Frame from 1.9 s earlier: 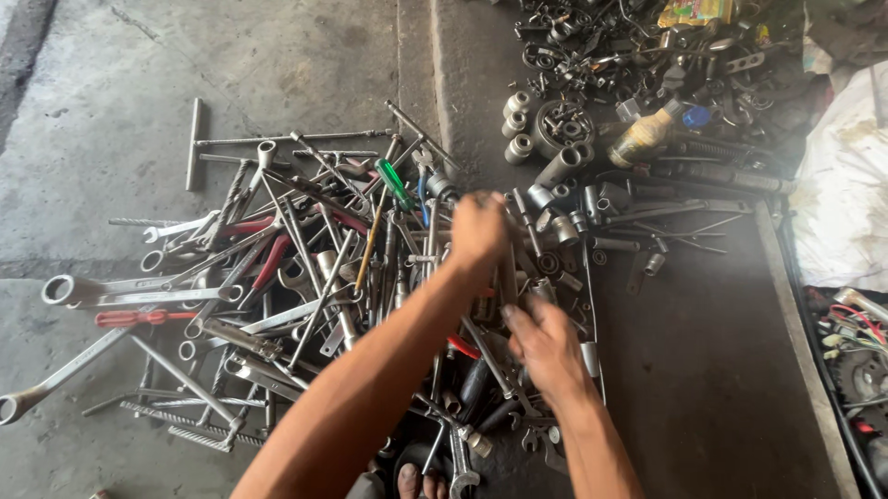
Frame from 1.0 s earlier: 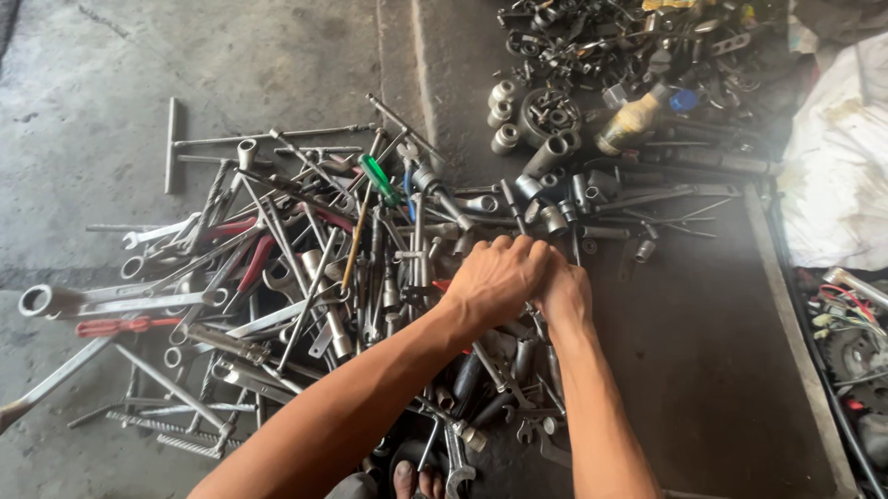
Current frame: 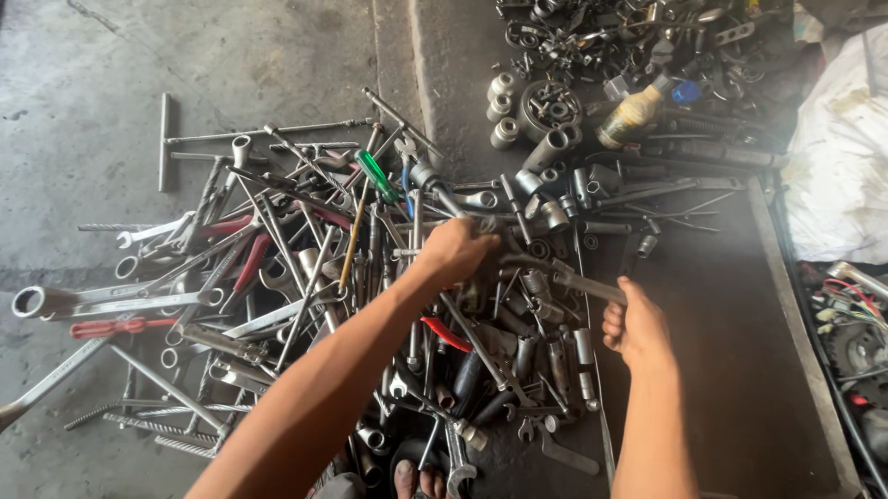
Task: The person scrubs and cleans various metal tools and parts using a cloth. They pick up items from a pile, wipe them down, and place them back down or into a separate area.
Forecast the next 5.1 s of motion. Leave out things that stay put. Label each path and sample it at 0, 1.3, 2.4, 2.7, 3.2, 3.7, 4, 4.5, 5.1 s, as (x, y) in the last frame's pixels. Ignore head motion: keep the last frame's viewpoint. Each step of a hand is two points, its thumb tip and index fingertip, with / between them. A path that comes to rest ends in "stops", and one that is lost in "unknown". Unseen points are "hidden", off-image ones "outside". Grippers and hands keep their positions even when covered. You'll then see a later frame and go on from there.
checkered cloth rag: (479, 277) (556, 202) (527, 145) (544, 215) (563, 216) (637, 205) (645, 202) (591, 201) (574, 210)
straight steel tube socket: (588, 287) (644, 293) stops
long steel socket wrench: (488, 358) (488, 358) (488, 358) (488, 358) (488, 358) (488, 358) (488, 358) (488, 358) (475, 342)
left hand: (496, 239)/(479, 241) (460, 170)/(463, 150) (532, 138)/(534, 160) (506, 168)/(481, 133) (604, 193)/(599, 121) (599, 254)/(594, 199) (518, 201)/(523, 198) (522, 151)/(523, 147) (687, 321)/(699, 298)
right hand: (624, 278)/(623, 308) (636, 199)/(632, 202) (550, 220)/(557, 192) (628, 189)/(629, 183) (655, 156)/(663, 148) (728, 141)/(735, 133) (808, 142)/(823, 137) (753, 198)/(766, 193) (666, 197)/(668, 201)

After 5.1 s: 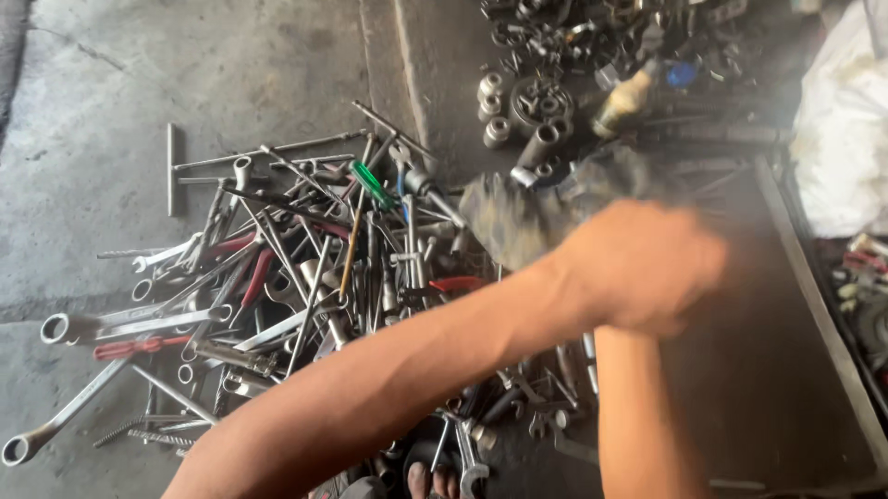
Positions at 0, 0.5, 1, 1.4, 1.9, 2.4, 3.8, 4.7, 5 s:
checkered cloth rag: (562, 205) (607, 245) (599, 238) (544, 251) (522, 329) (524, 329) (535, 318) (517, 338) (503, 354)
long steel socket wrench: (472, 341) (471, 338) (601, 95) (555, 155) (520, 201) (494, 182) (496, 171) (472, 199) (512, 194)
left hand: (674, 307)/(686, 283) (505, 381)/(506, 370) (591, 121)/(592, 100) (608, 128)/(584, 121) (547, 112)/(540, 110) (503, 76)/(497, 82) (508, 196)/(505, 215) (482, 183)/(479, 200) (518, 210)/(514, 232)
right hand: (657, 185)/(660, 189) (617, 175)/(616, 182) (601, 161)/(599, 171) (566, 162)/(564, 177) (514, 238)/(509, 255) (504, 237)/(499, 259) (507, 231)/(497, 231) (494, 278)/(490, 273) (472, 299)/(468, 292)

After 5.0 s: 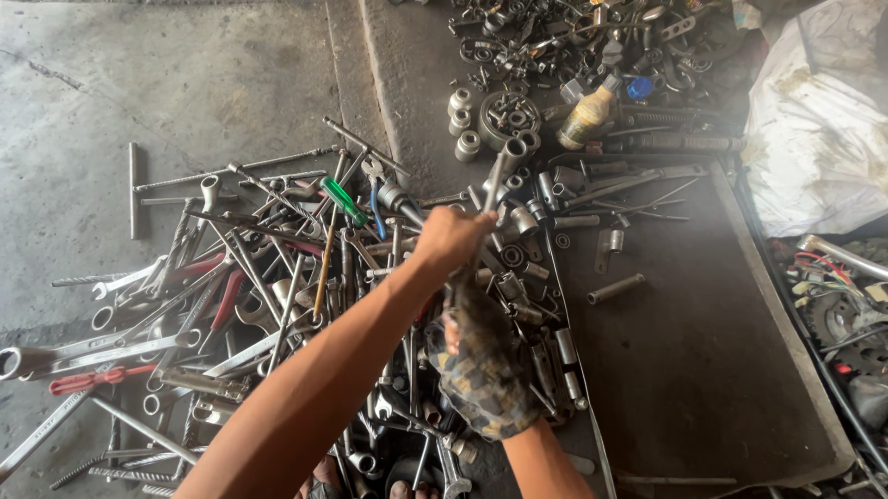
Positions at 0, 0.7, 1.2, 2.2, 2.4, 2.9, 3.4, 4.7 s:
checkered cloth rag: (483, 363) (597, 244) (651, 181) (547, 230) (541, 242) (604, 272) (569, 285) (493, 283)
short dark metal tool: hidden hidden hidden hidden (480, 229) (452, 229) (476, 232) (474, 215)
left hand: (492, 221)/(490, 242) (484, 257)/(463, 267) (458, 331)/(450, 329) (475, 276)/(456, 274) (474, 229)/(467, 232) (425, 225)/(423, 233) (467, 237)/(463, 242) (478, 197)/(468, 203)
right hand: (450, 310)/(447, 303) (562, 162)/(574, 157) (503, 181)/(513, 172) (526, 185)/(527, 182) (522, 208)/(521, 206) (624, 216)/(622, 214) (569, 234)/(572, 233) (475, 220)/(461, 238)

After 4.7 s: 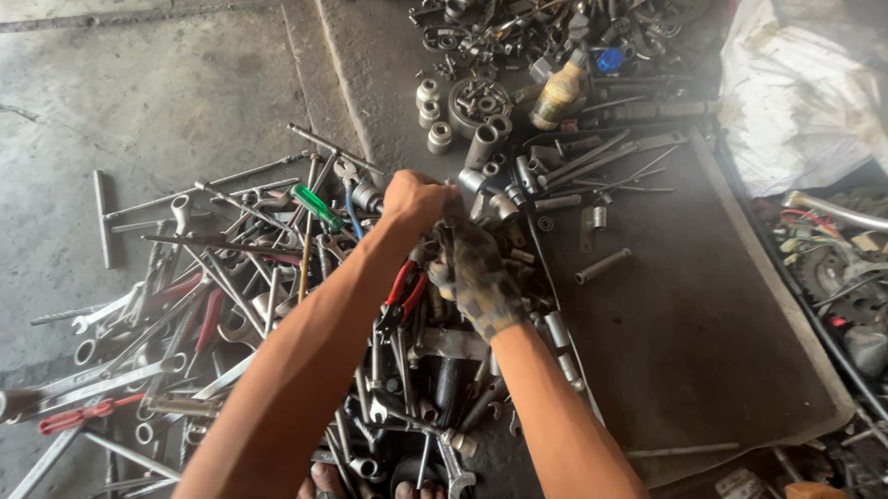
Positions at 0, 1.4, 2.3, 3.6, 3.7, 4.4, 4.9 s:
checkered cloth rag: (475, 274) (485, 300) (547, 260) (485, 254) (491, 250) (517, 266) (559, 157)
short dark metal tool: (450, 208) (444, 190) (461, 221) (457, 220) (461, 205) hidden hidden
left hand: (452, 189)/(444, 196) (452, 183)/(466, 198) (447, 222)/(441, 236) (436, 240)/(439, 226) (449, 213)/(452, 181) (587, 181)/(555, 157) (532, 122)/(489, 83)
right hand: (449, 213)/(438, 233) (454, 270)/(455, 248) (548, 203)/(548, 205) (473, 242)/(473, 239) (463, 234)/(463, 230) (512, 173)/(502, 167) (587, 84)/(567, 76)

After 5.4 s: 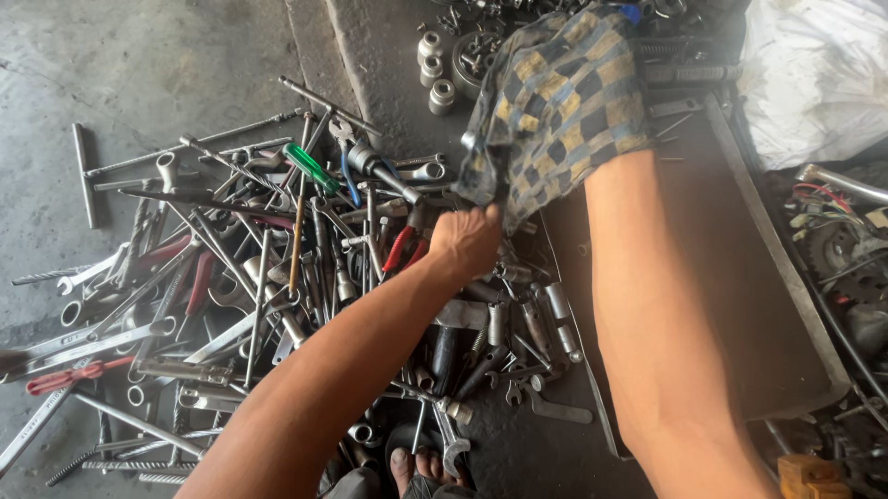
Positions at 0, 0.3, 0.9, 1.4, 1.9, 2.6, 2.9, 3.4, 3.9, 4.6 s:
checkered cloth rag: (558, 111) (552, 118) (563, 153) (517, 187) (458, 230) (539, 261) (545, 266) (525, 267) (533, 288) (521, 218)
steel deep socket: (536, 327) (536, 327) (535, 320) (462, 175) (452, 173) (537, 209) (529, 209) (516, 214) (507, 217) hidden
left hand: (482, 247)/(481, 223) (482, 299)/(471, 292) (511, 320)/(537, 294) (469, 180)/(465, 176) (458, 166)/(451, 169) (558, 197)/(543, 187) (536, 163)/(515, 166) (532, 208)/(512, 211) (504, 186)/(498, 200) (520, 225)/(499, 219)
right hand: (606, 11)/(581, 6) (608, 17)/(579, 13) (622, 59)/(589, 56) (532, 155)/(505, 157) (442, 197)/(432, 191) (536, 219)/(520, 203) (549, 217)/(524, 210) (512, 224)/(499, 216) (502, 257)/(494, 245) (508, 190)/(509, 184)

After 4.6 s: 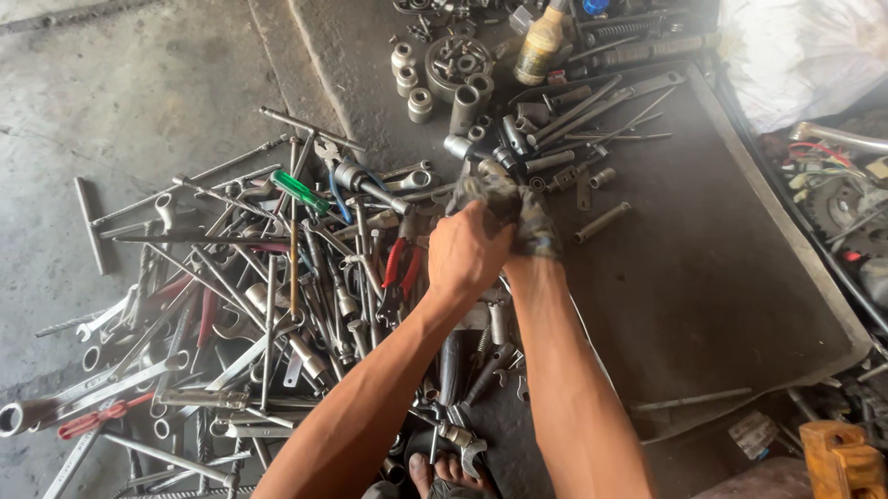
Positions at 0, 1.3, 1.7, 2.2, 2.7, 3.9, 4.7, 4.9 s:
checkered cloth rag: (513, 215) (493, 270) (541, 211) (548, 226) (547, 133) (538, 146) (530, 162) (551, 167)
small metal part: hidden hidden hidden hidden hidden (463, 193) (510, 153) (522, 155)
left hand: (508, 224)/(487, 220) (488, 162)/(478, 179) (510, 197)/(470, 172) (531, 150)/(538, 124) outside (451, 218)/(454, 208) (494, 184)/(495, 184) (505, 186)/(501, 187)
right hand: (497, 188)/(498, 183) (455, 242)/(458, 215) (548, 176)/(558, 160) (512, 218)/(536, 167) (521, 123)/(509, 109) (569, 95)/(531, 92) (513, 116)/(493, 132) (546, 115)/(527, 128)

